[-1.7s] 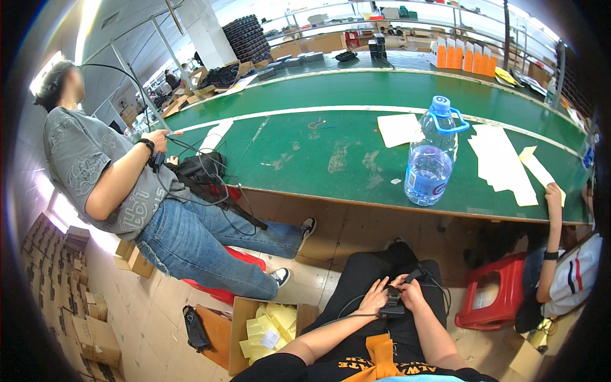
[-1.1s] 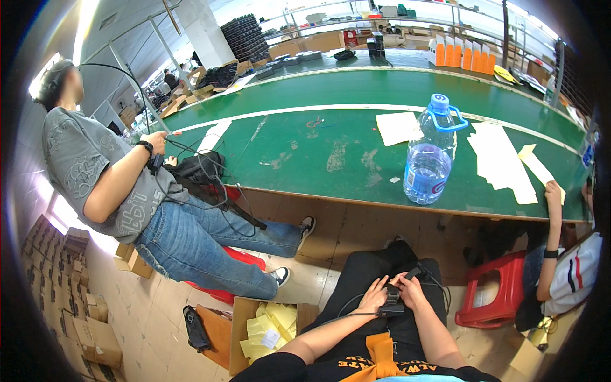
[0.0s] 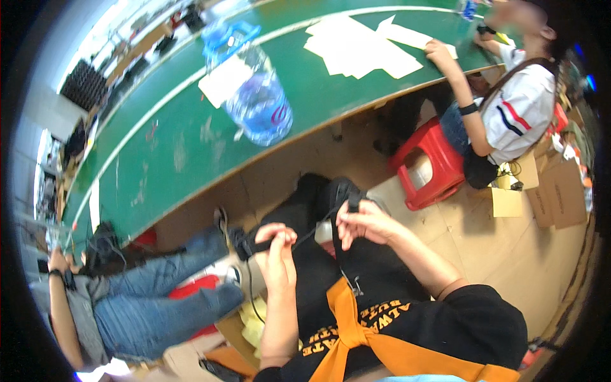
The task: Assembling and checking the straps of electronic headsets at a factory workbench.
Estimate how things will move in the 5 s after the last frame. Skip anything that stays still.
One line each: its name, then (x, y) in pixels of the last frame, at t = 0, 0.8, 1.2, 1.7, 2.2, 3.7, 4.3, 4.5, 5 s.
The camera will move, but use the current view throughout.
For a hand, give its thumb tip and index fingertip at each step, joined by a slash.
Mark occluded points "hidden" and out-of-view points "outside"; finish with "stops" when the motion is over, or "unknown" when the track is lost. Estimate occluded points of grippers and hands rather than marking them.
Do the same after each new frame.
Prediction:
left hand: (283, 235)/(280, 230) (313, 290)/(284, 310) (313, 297)/(301, 310) (308, 289)/(305, 281) (312, 288)/(299, 303) (316, 310)/(301, 316) (319, 312)/(312, 313) (326, 313)/(313, 315) (316, 313)/(299, 320)
right hand: (344, 218)/(341, 223) (324, 290)/(318, 289) (326, 294)/(310, 287) (323, 272)/(307, 271) (335, 258)/(331, 260) (318, 299)/(319, 292) (311, 300)/(321, 291) (313, 308)/(327, 295) (311, 308)/(315, 299)

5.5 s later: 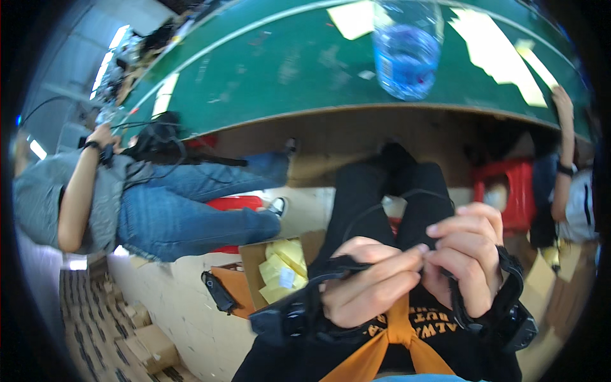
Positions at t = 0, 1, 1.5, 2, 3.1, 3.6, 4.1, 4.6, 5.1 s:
left hand: (407, 277)/(416, 271) (406, 254)/(390, 254) (421, 263)/(385, 267) (413, 263)/(408, 273) (406, 281)/(402, 279) (412, 280)/(400, 279) (412, 288)/(394, 283) (407, 278)/(391, 272) (409, 270)/(398, 267)
right hand: (425, 263)/(433, 256) (423, 254)/(431, 242) (419, 257)/(423, 245) (427, 260)/(428, 251) (434, 267)/(424, 265) (429, 268)/(422, 266) (429, 271)/(421, 271) (423, 264)/(418, 258) (426, 257)/(422, 252)

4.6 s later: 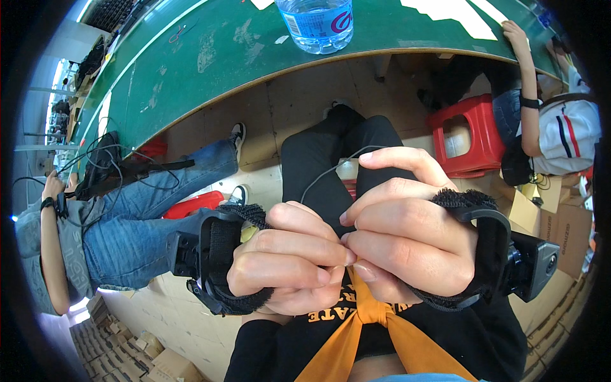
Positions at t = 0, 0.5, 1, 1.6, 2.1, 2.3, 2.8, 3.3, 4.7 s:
left hand: (351, 271)/(317, 276) (355, 258)/(327, 266) (355, 262)/(332, 271) (364, 278)/(344, 291) (369, 282)/(348, 297) (369, 280)/(350, 298) (370, 280)/(345, 297) (373, 280)/(344, 298) (363, 273)/(341, 290)
right hand: (366, 253)/(356, 248) (369, 243)/(362, 238) (365, 250)/(363, 242) (379, 262)/(371, 257) (378, 272)/(374, 266) (381, 269)/(374, 265) (377, 274)/(369, 268) (376, 272)/(369, 264) (374, 264)/(369, 253)

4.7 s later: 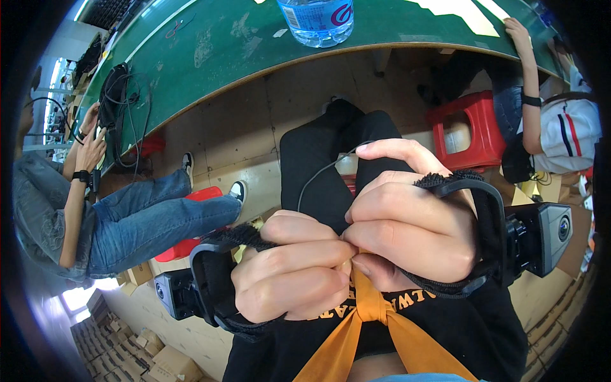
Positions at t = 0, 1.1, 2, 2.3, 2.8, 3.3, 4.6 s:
left hand: (355, 261)/(330, 277) (354, 261)/(321, 281) (338, 230)/(339, 217) (342, 228)/(342, 233) (336, 255)/(284, 274) (338, 249)/(313, 267) (344, 270)/(294, 280)
right hand: (366, 252)/(361, 238) (362, 260)/(363, 254) (372, 204)/(363, 211) (369, 216)/(361, 215) (353, 231)/(340, 227) (349, 234)/(339, 223) (349, 271)/(341, 248)

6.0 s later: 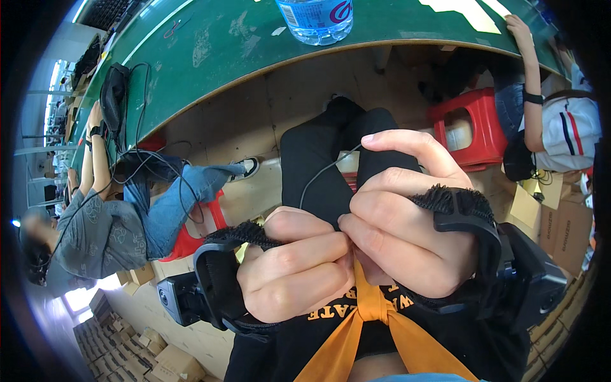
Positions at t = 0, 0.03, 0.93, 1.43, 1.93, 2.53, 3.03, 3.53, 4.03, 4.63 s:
left hand: (355, 254)/(342, 266) (354, 252)/(342, 265) (351, 176)/(350, 160) (355, 174)/(351, 160) (357, 166)/(357, 157) (336, 161)/(354, 153) (337, 160)/(354, 152) (337, 160)/(354, 152) (337, 159)/(355, 151) (337, 169)/(352, 155)
right hand: (375, 263)/(356, 223) (374, 263)/(356, 222) (342, 144)/(340, 147) (344, 154)/(342, 148) (341, 152)/(342, 151) (339, 156)/(343, 156) (337, 155)/(346, 159) (338, 154)/(348, 161) (340, 155)/(345, 157) (341, 156)/(345, 156)

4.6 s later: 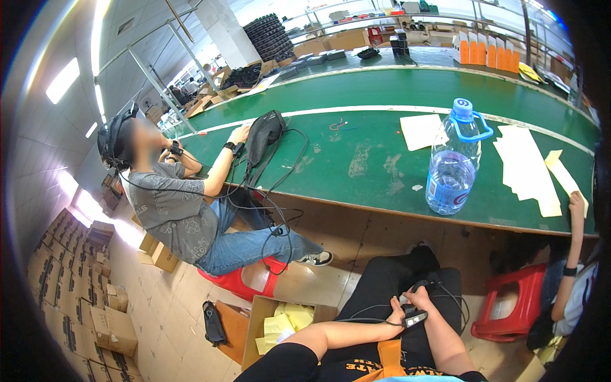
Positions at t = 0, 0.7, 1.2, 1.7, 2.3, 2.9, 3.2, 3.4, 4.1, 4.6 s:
left hand: (394, 302)/(411, 297) (394, 300)/(413, 298) (394, 298)/(414, 297) (395, 295)/(415, 295) (400, 294)/(416, 291) (397, 294)/(416, 291) (400, 294)/(417, 291) (402, 295)/(419, 292) (400, 314)/(408, 299) (385, 319)/(395, 304)

